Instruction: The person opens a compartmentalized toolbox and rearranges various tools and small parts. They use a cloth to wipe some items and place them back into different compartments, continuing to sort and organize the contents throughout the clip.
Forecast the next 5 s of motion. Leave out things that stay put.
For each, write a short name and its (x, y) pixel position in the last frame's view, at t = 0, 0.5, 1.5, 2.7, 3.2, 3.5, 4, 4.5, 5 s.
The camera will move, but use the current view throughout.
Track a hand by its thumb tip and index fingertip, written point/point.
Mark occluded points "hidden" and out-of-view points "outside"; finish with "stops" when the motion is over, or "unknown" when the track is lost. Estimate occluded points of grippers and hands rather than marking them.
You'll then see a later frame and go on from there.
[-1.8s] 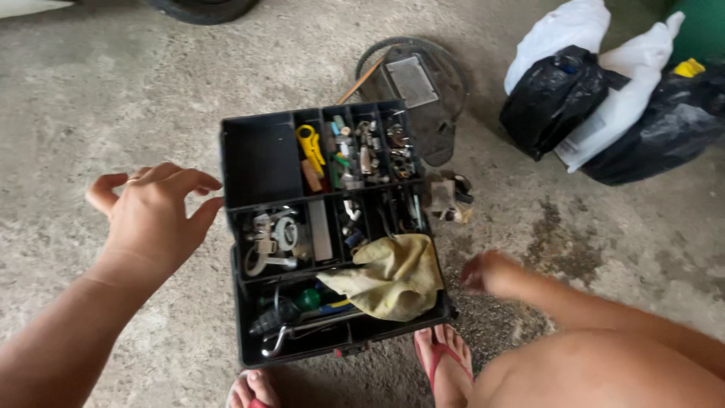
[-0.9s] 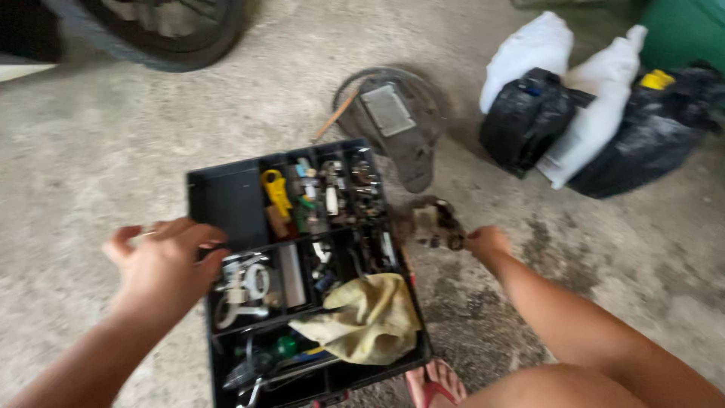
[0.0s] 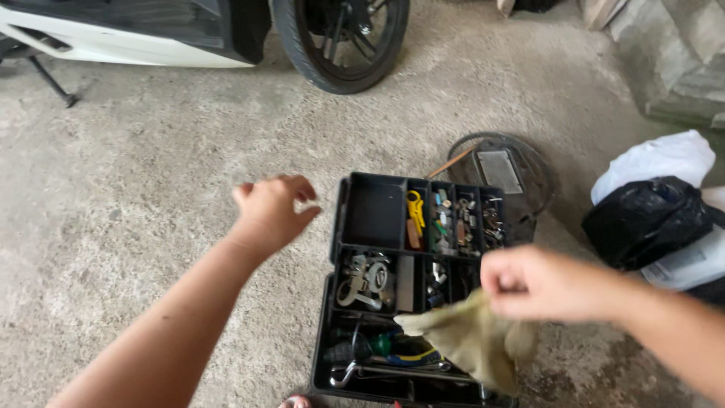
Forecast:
dirty yellowish cloth: (478, 337) (398, 245) (398, 260) (395, 261) (394, 258) (394, 277) (366, 251) (365, 266) (362, 234)
left hand: (321, 212)/(312, 200) (333, 243)/(327, 229) (332, 237)/(321, 230) (335, 240)/(327, 219) (339, 238)/(329, 233) (339, 240)/(329, 233) (338, 238)/(323, 216) (337, 239)/(324, 220) (340, 242)/(326, 228)
right hand: (497, 310)/(499, 303) (377, 133)/(382, 129) (352, 202)/(335, 191) (352, 196)/(339, 187) (375, 193)/(371, 190) (371, 237)/(379, 239) (345, 216)/(345, 201) (358, 241)/(351, 225) (369, 188)/(367, 181)

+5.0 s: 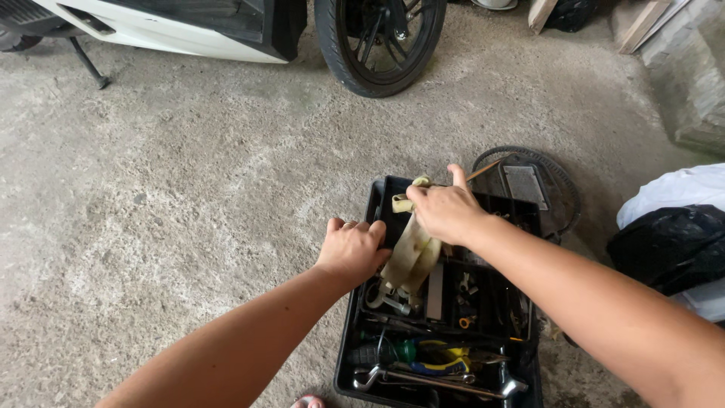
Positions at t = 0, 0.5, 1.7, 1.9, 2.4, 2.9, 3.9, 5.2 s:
dirty yellowish cloth: (412, 249) (404, 268) (419, 247) (404, 259) (406, 276) (409, 263) (406, 274) (401, 281)
left hand: (388, 255)/(375, 239) (391, 252)/(374, 241) (375, 239)/(366, 225) (376, 239)/(372, 235) (377, 238)/(377, 239) (385, 237)/(373, 228) (382, 233)/(372, 227) (376, 231)/(373, 231)
right hand: (422, 205)/(418, 198) (433, 239)/(416, 235) (411, 206)/(405, 194) (408, 208)/(393, 191) (399, 235)/(390, 243) (408, 209)/(396, 210) (425, 228)/(430, 217) (398, 264)/(387, 245)

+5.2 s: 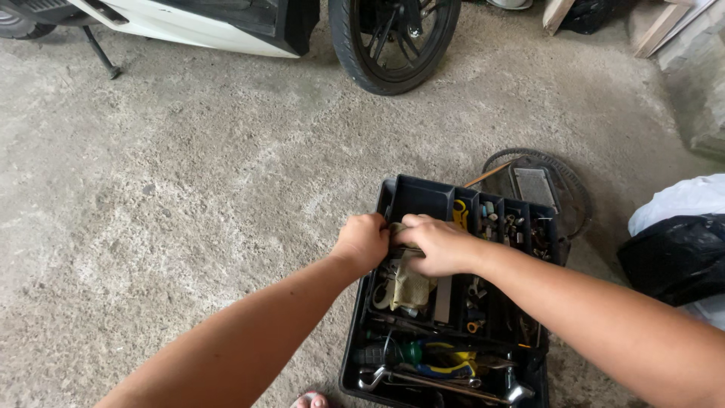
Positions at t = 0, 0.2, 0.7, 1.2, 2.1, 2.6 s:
dirty yellowish cloth: (410, 282) (426, 292) (441, 263) (438, 280) (455, 246) (455, 252)
right hand: (407, 265)/(396, 245) (434, 269)/(431, 250) (441, 213)/(443, 206) (436, 244)/(440, 238) (445, 201)/(454, 178) (443, 186)/(440, 181)

